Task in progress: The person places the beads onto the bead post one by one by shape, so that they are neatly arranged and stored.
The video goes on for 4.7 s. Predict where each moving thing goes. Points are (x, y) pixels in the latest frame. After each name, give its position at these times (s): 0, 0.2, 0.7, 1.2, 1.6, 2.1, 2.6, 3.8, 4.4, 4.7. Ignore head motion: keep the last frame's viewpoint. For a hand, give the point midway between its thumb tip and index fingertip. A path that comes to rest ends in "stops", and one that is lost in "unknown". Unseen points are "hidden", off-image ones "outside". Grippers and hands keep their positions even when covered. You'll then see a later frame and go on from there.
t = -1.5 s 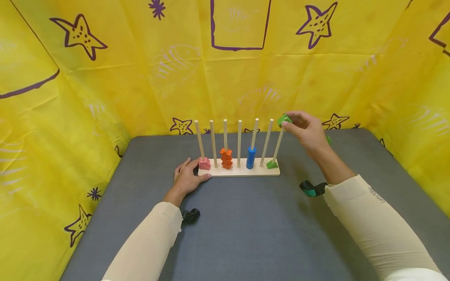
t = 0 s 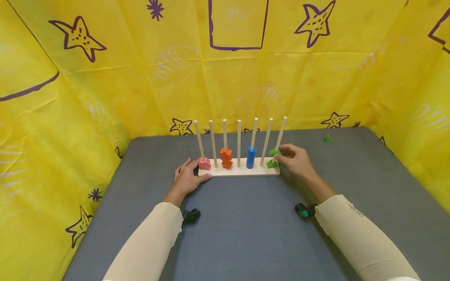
right hand: (275, 153) (274, 156) (273, 160) (281, 153) (293, 142) (321, 127) (330, 131) (322, 141) (321, 138) (323, 132)

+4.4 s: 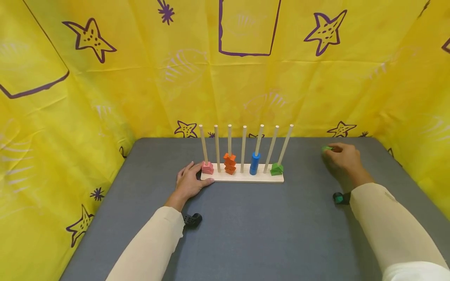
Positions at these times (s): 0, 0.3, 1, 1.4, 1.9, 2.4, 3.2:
green triangular bead: (327, 149) (332, 142) (329, 120) (318, 116) (299, 122) (291, 125) (284, 147)
right hand: (327, 147) (330, 141) (329, 122) (316, 116) (297, 121) (289, 125) (283, 147)

